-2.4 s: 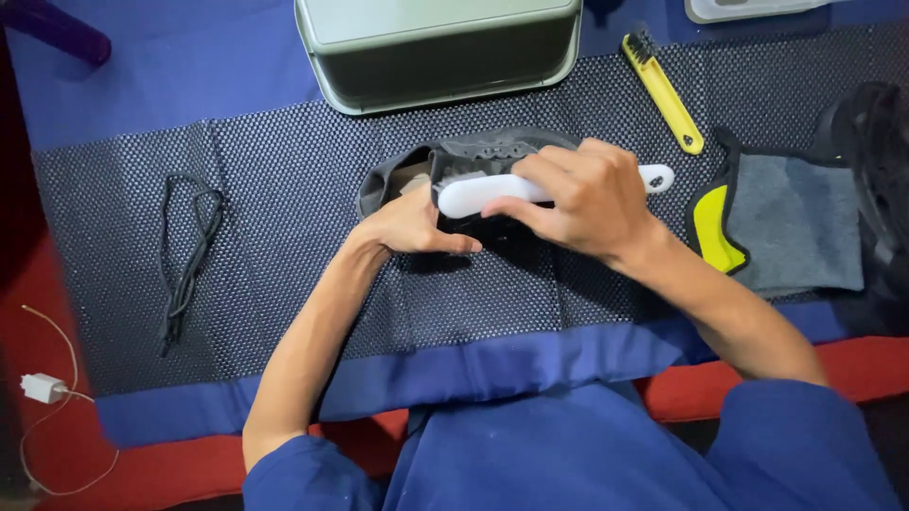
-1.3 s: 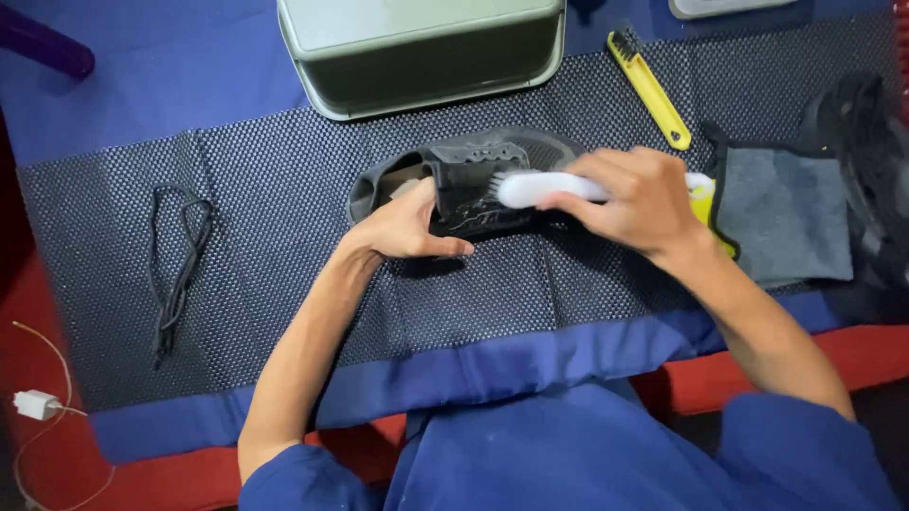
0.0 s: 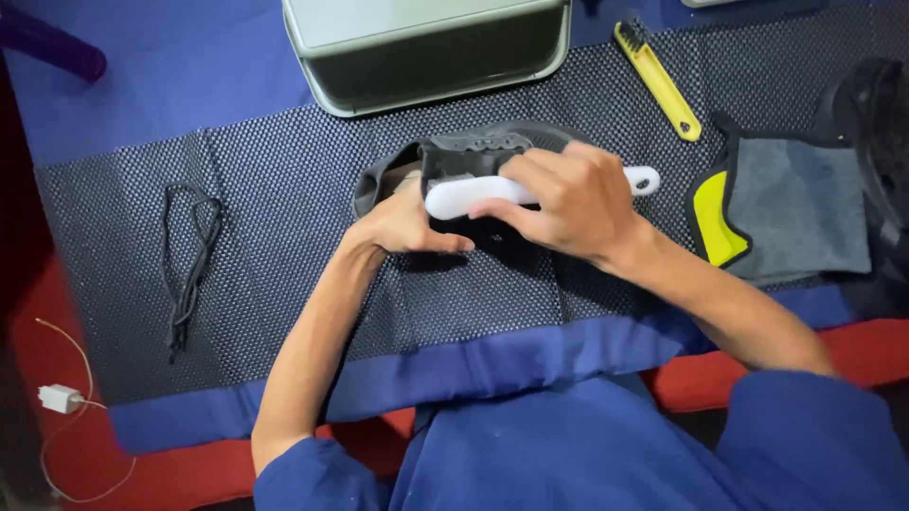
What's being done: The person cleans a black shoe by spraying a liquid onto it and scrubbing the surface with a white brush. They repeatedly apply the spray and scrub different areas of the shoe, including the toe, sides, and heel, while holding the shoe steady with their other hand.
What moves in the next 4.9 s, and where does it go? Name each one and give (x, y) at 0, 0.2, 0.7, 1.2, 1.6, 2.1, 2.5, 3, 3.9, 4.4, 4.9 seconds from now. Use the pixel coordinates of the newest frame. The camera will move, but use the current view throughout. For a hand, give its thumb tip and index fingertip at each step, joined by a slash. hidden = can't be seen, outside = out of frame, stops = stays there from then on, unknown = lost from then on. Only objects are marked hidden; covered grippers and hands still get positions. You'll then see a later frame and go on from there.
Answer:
white scrub brush: (543, 190) (591, 193) (607, 184) (592, 169) (556, 174) (538, 174) (621, 125) (627, 122) (602, 159) (625, 142) (645, 125)
left hand: (468, 249)/(479, 186) (475, 243)/(491, 179) (470, 252)/(489, 176) (398, 150)/(504, 177) (385, 153)/(500, 199) (376, 147)/(503, 185) (451, 192)/(438, 195) (465, 191)/(485, 162) (482, 228)/(503, 174) (493, 236)/(515, 173) (495, 232)/(516, 176)
right hand: (475, 204)/(509, 182) (529, 207)/(562, 186) (543, 197)/(574, 180) (518, 197)/(559, 169) (469, 222)/(497, 177) (459, 228)/(485, 196) (504, 183)/(559, 136) (516, 172)/(564, 136) (515, 222)/(555, 178) (542, 207)/(571, 159) (558, 184)/(586, 143)

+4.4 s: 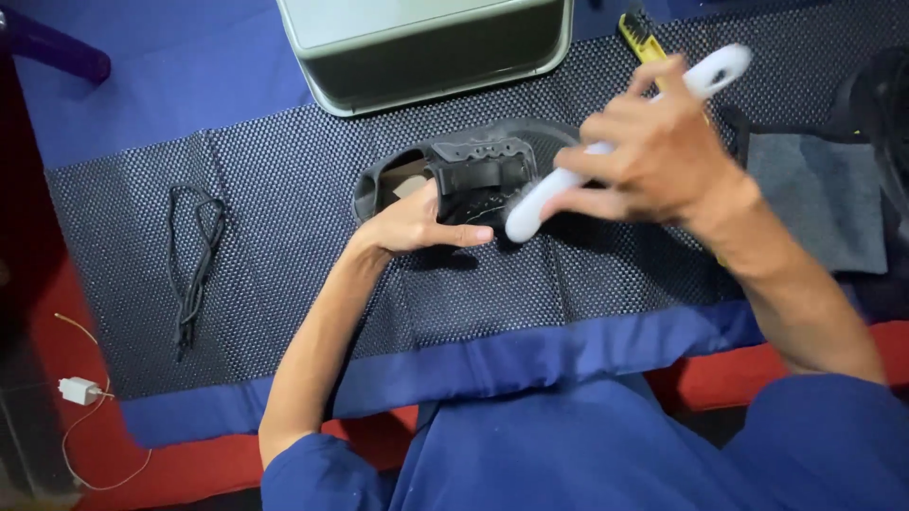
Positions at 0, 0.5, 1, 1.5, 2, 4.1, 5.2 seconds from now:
white scrub brush: (625, 141) (650, 121) (665, 106) (657, 92) (664, 76) (771, 23) (595, 153)
left hand: (489, 238)/(512, 172) (491, 233)/(513, 175) (487, 234)/(507, 178) (487, 237)/(504, 177) (484, 242)/(503, 181) (498, 234)/(510, 170) (490, 262)/(505, 181)
right hand: (539, 207)/(570, 158) (556, 183)/(586, 141) (571, 166)/(604, 128) (568, 160)/(598, 114) (572, 149)/(596, 107) (707, 64)/(693, 43) (536, 196)/(552, 180)

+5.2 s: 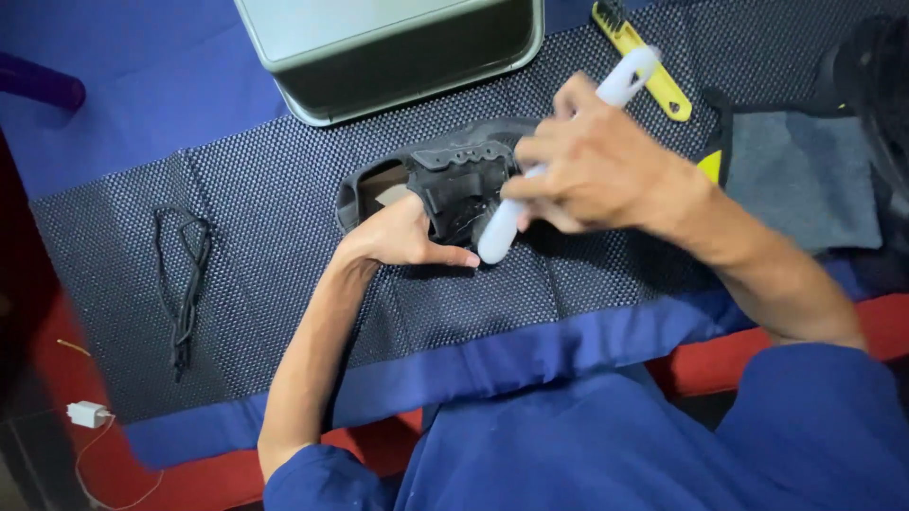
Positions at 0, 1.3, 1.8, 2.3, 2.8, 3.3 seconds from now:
black shoe: (460, 182) (462, 180) (463, 176) (437, 143) (446, 147) (447, 163)
white scrub brush: (567, 153) (618, 171) (607, 173) stops
blue spray bottle: hidden hidden (572, 9) (753, 47) (672, 211) (624, 227)
left hand: (475, 267)/(485, 184) (476, 254)/(487, 174) (455, 176)/(470, 181) (382, 112)/(414, 133) (393, 130)/(422, 126) (428, 156)/(422, 185)
right hand: (516, 198)/(531, 180) (597, 168)/(613, 154) unknown

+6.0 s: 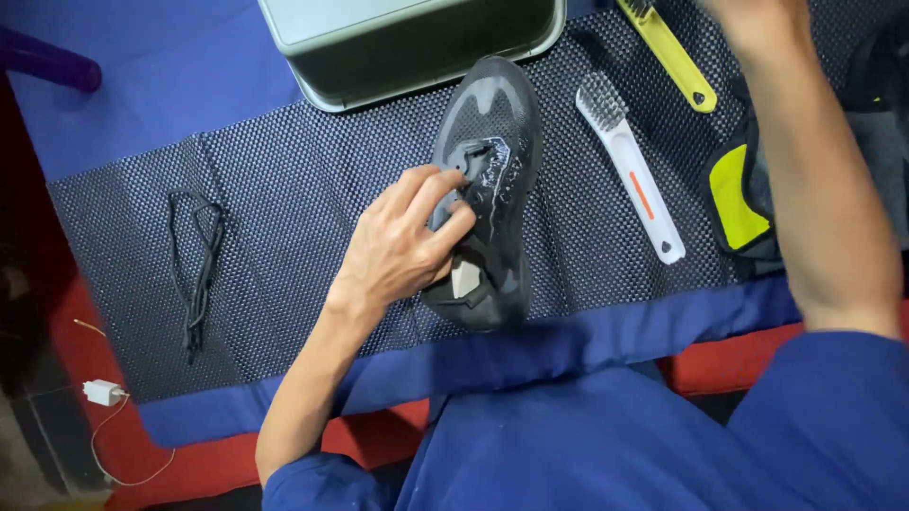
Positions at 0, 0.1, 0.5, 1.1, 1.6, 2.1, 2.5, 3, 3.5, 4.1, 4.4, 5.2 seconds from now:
white scrub brush: (632, 169) (632, 169) (667, 139) (621, 177) (631, 151) (638, 118) (643, 78) (642, 71) (647, 70) (624, 119) (643, 87) (660, 89)
left hand: (451, 214)/(453, 217) (459, 217)/(457, 229) (484, 228)/(497, 204) (451, 214)/(482, 205) (466, 216)/(494, 213) (480, 218)/(488, 222) stops

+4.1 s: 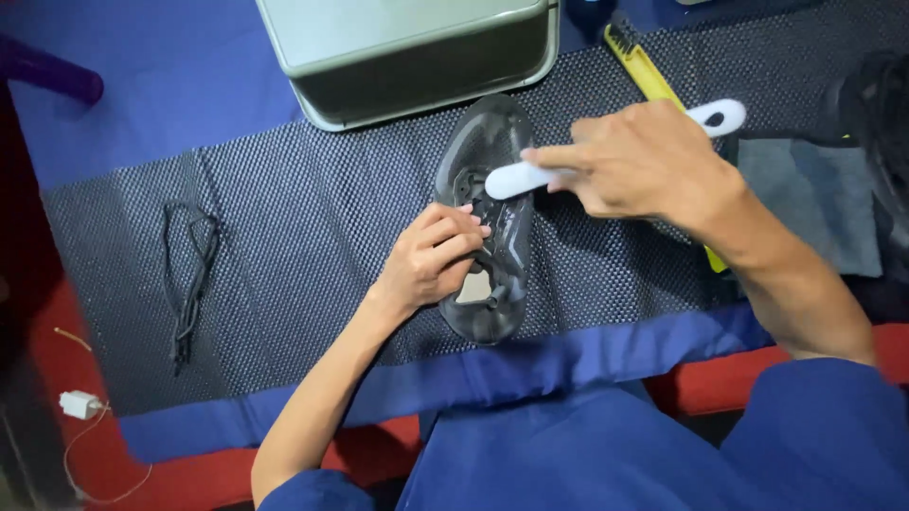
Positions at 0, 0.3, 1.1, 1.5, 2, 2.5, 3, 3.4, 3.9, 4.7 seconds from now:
white scrub brush: (615, 149) (632, 121) (646, 124) (628, 180) (611, 177) (620, 156) (644, 148) (611, 216) (596, 191) (591, 155)
left hand: (477, 243)/(482, 243) (476, 243)/(481, 244) (476, 244)/(478, 242) (471, 243)/(471, 247) (473, 242)/(464, 251) (455, 237)/(455, 250) (453, 238)/(455, 255) (438, 243)/(444, 250) (439, 247)/(435, 251) (430, 252)/(422, 247)
right hand: (566, 166)/(535, 133) (572, 149)/(552, 123) (577, 173)/(558, 141) (575, 218)/(545, 190) (557, 216)/(531, 181) (562, 207)/(534, 170) (580, 202)/(558, 174) (571, 239)/(538, 221) (565, 223)/(527, 223) (555, 193)/(521, 212)

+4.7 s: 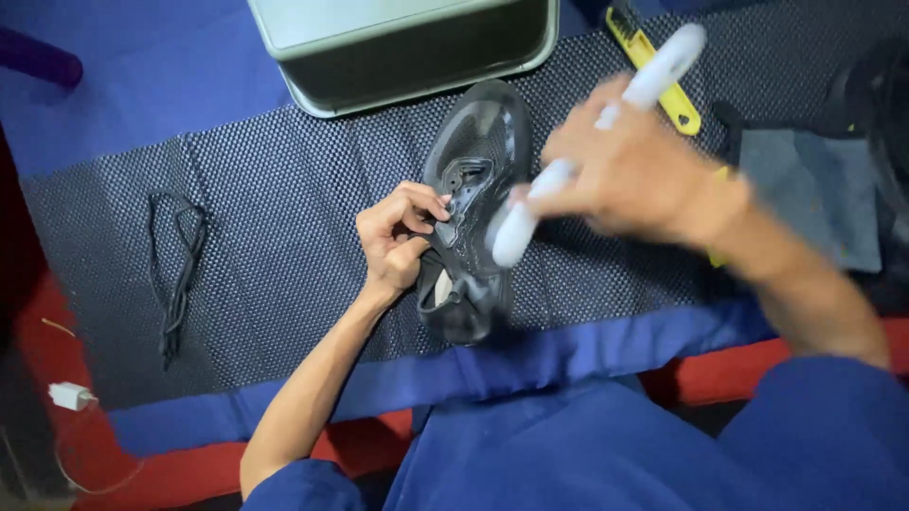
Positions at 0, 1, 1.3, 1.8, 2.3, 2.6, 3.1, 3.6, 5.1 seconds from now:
black shoe: (474, 212) (451, 208) (461, 205) (478, 208) stops
white scrub brush: (596, 145) (614, 109) (630, 89) (647, 89) (627, 87) (629, 98) (621, 97) (649, 116) (596, 191)
left hand: (428, 243)/(419, 238) (405, 237)/(395, 224) (418, 240)/(403, 231) (443, 237)/(466, 235) (444, 241)/(466, 239) (443, 238)/(461, 239) (444, 241)/(460, 240) (442, 238)/(454, 242) (434, 234)/(439, 239)
right hand: (557, 183)/(522, 203) (564, 137)/(516, 154) (589, 137)/(527, 136) (585, 129)/(561, 100) (565, 121)/(548, 85) (573, 134)/(545, 103) (564, 131)/(533, 102) (599, 164)/(558, 145) (553, 222)/(510, 196)

